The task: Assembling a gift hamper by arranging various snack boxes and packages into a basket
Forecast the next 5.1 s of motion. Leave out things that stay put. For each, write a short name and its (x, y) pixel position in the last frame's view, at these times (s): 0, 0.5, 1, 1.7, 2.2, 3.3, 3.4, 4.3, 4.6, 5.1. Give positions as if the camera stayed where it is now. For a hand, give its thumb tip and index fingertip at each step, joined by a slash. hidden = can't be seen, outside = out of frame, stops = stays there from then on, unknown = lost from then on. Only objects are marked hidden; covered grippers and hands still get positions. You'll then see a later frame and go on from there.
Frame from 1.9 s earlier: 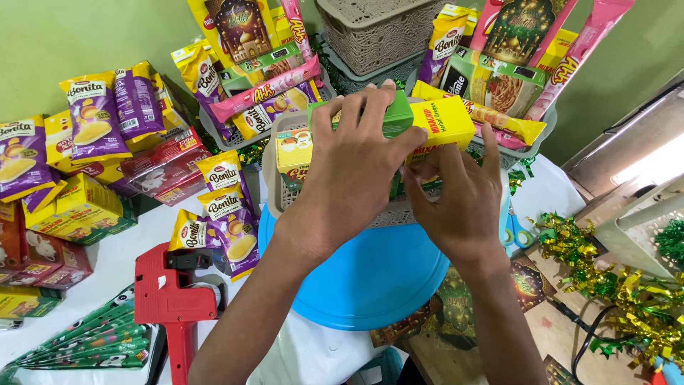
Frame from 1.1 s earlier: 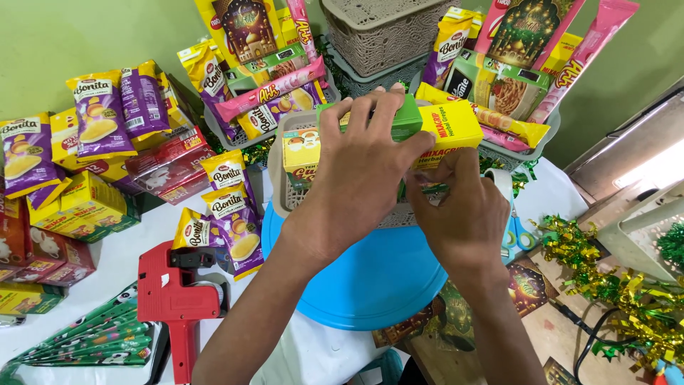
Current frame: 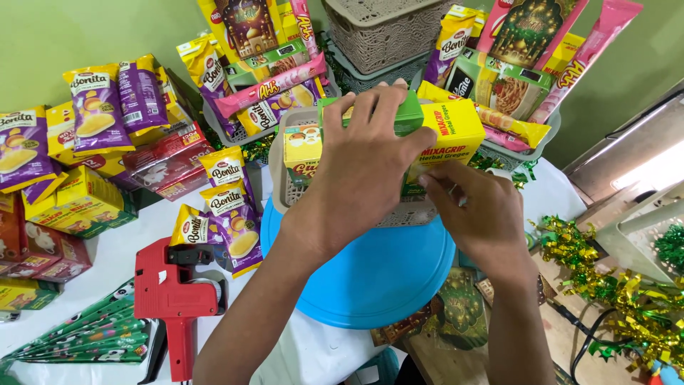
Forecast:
left hand: (396, 153)/(421, 139) (408, 149)/(421, 138) (403, 154)/(422, 139) (401, 151)/(425, 141) (405, 150)/(426, 137) (405, 146)/(425, 133) (408, 148)/(427, 130) (407, 150)/(429, 133) (412, 152)/(428, 133) (413, 149)/(432, 132)
right hand: (426, 180)/(424, 175) (429, 179)/(427, 177) (428, 168)/(449, 191) (403, 162)/(475, 107) (423, 159)/(442, 119) (427, 162)/(446, 118) (415, 172)/(447, 121) (405, 153)/(445, 119) (409, 157)/(443, 117) (409, 167)/(444, 123)

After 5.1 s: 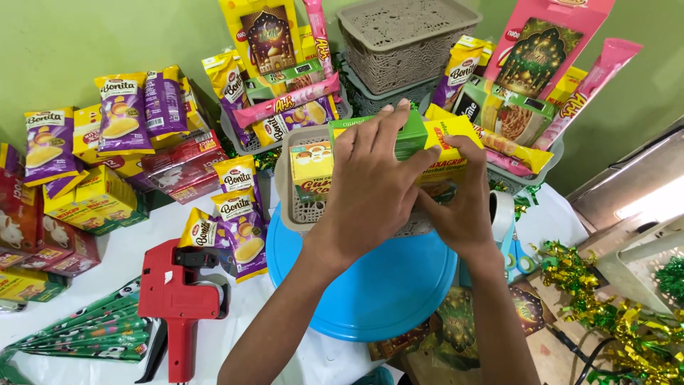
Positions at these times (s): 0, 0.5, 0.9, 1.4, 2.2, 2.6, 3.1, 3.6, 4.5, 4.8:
beige lattice plastic basket: (374, 203) (374, 203) (374, 203) (374, 203) (374, 203) (374, 203) (374, 203) (374, 203) (350, 195) (316, 203)
green La Fonte pasta box: (377, 148) (377, 147) (377, 148) (376, 147) (380, 147) (383, 146) (382, 145) (380, 146) (371, 164) (347, 161)
yellow Mixagrip box: (447, 156) (446, 155) (447, 156) (444, 155) (448, 156) (452, 155) (450, 154) (447, 154) (427, 146) (343, 113)
Gunung Satria tea box: (316, 169) (316, 169) (316, 169) (316, 169) (316, 169) (316, 169) (316, 169) (316, 169) (314, 190) (319, 200)
left hand: (419, 168)/(437, 152) (414, 172)/(447, 138) (434, 178)/(444, 134) (419, 164)/(449, 134) (454, 241)/(451, 131) (453, 218)/(447, 138) (458, 207)/(444, 143) (458, 202)/(443, 143) (317, 263)/(326, 245) (345, 313)/(351, 292)
right hand: (413, 184)/(449, 145) (417, 179)/(448, 146) (426, 178)/(446, 144) (444, 173)/(449, 142) (465, 188)/(448, 140) (443, 173)/(446, 140) (428, 173)/(448, 141) (417, 178)/(452, 140) (480, 161)/(486, 141) (461, 162)/(466, 144)

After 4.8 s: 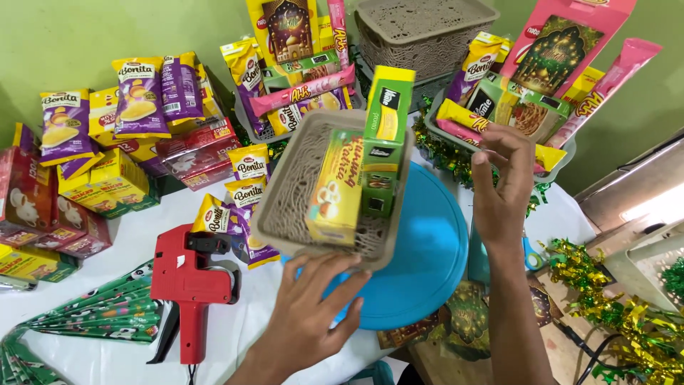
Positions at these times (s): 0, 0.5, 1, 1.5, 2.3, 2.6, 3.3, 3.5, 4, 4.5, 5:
beige lattice plastic basket: (333, 190) (344, 244) (367, 240) (363, 230) (367, 213) stops
green La Fonte pasta box: (386, 139) (364, 140) (365, 134) (363, 111) stops
yellow Mixagrip box: (393, 88) (296, 139) (295, 157) (293, 134) stops
Gunung Satria tea box: (338, 187) (370, 212) (391, 198) (384, 181) (388, 171) stops
left hand: (362, 298)/(368, 277) (345, 325)/(338, 279) (375, 299)/(383, 254) (392, 273)/(393, 242) (393, 256)/(387, 226) (390, 260)/(388, 224) (384, 262)/(389, 225) (385, 263)/(386, 228) (325, 237)/(331, 249) (236, 272)/(228, 146) (207, 284)/(236, 147)
right hand: (480, 152)/(485, 135) (468, 156)/(465, 149) (466, 174)/(466, 161) (424, 193)/(406, 181) (376, 183)/(379, 149) (389, 165)/(379, 150) (395, 172)/(379, 151) (391, 172)/(377, 155) (480, 159)/(464, 147) (420, 229)/(483, 118) (424, 230)/(487, 117)

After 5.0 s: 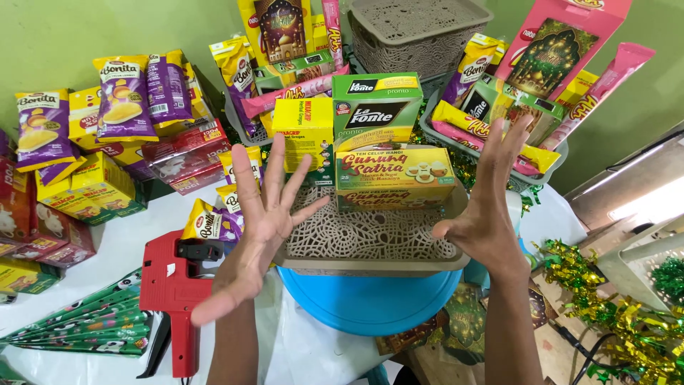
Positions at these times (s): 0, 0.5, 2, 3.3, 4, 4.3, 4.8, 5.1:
beige lattice plastic basket: (369, 219) (369, 221) (362, 191) (361, 198) stops
green La Fonte pasta box: (375, 114) (375, 114) (368, 88) stops
yellow Mixagrip box: (303, 140) (303, 140) (304, 116) stops
Gunung Satria tea box: (393, 178) (393, 178) (387, 151) stops
left hand: (211, 302)/(238, 153) (270, 209)/(259, 231) (231, 200)/(252, 221) (224, 201)/(259, 199) (305, 196)/(327, 213) (347, 216)/(353, 183) (493, 289)/(496, 281) (515, 296)/(525, 257)
right hand: (433, 238)/(497, 122) (453, 221)/(492, 229) (468, 171)/(460, 200) (465, 190)/(448, 214) (520, 192)/(474, 127) (510, 175)/(479, 135) (572, 202)/(549, 205) (529, 256)/(526, 251)

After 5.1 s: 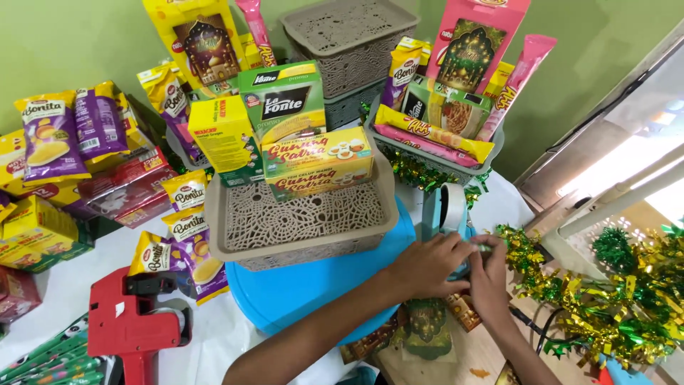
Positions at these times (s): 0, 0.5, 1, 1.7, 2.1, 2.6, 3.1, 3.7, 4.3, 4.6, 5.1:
strip of clear tape: hidden hidden hidden hidden (454, 268) (455, 265) (454, 265) (454, 268) (454, 268) (447, 270) (419, 265)
left hand: (468, 285)/(472, 247) (458, 268)/(457, 242) (459, 267)/(462, 231) (464, 262)/(466, 234) (437, 266)/(462, 246) (455, 266)/(453, 262) (461, 268)/(461, 261) (442, 266)/(460, 262) (445, 263)/(460, 262) (449, 268)/(461, 263) (410, 270)/(421, 257)
right hand: (477, 245)/(475, 240) (467, 258)/(462, 243) (465, 253)/(448, 252) (464, 257)/(452, 253) (470, 276)/(451, 278) (463, 269)/(450, 266) (461, 270)/(449, 267) (468, 275)/(449, 276) (468, 276)/(448, 276) (454, 275)/(442, 277) (436, 282)/(420, 282)

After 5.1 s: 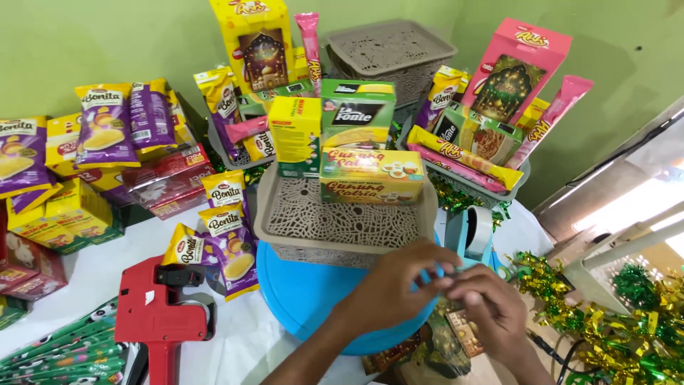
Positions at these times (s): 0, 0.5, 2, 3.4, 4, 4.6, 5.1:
green La Fonte pasta box: (356, 115) (355, 113) (357, 112) (325, 115) (354, 113) (357, 113) (342, 113)
yellow Mixagrip box: (295, 136) (295, 131) (296, 131) (268, 152) (294, 131) (295, 129) (282, 138)
Gunung Satria tea box: (372, 175) (368, 176) (369, 173) (354, 169) (369, 176) (370, 174) (364, 171)
strip of clear tape: (453, 276) (343, 220) (355, 200) (347, 221) (341, 226) (343, 223) (351, 210)
left hand: (449, 279)/(459, 268) (323, 206)/(324, 191) (314, 201)/(316, 189) (330, 233)/(333, 216) (335, 229)/(332, 201) (334, 230)/(344, 213) (327, 227)/(333, 204)
right hand: (467, 295)/(449, 294) (349, 235)/(356, 240) (394, 193)/(392, 199) (362, 211)/(363, 203) (338, 242)/(345, 226) (345, 229)/(343, 214) (369, 203)/(368, 206)

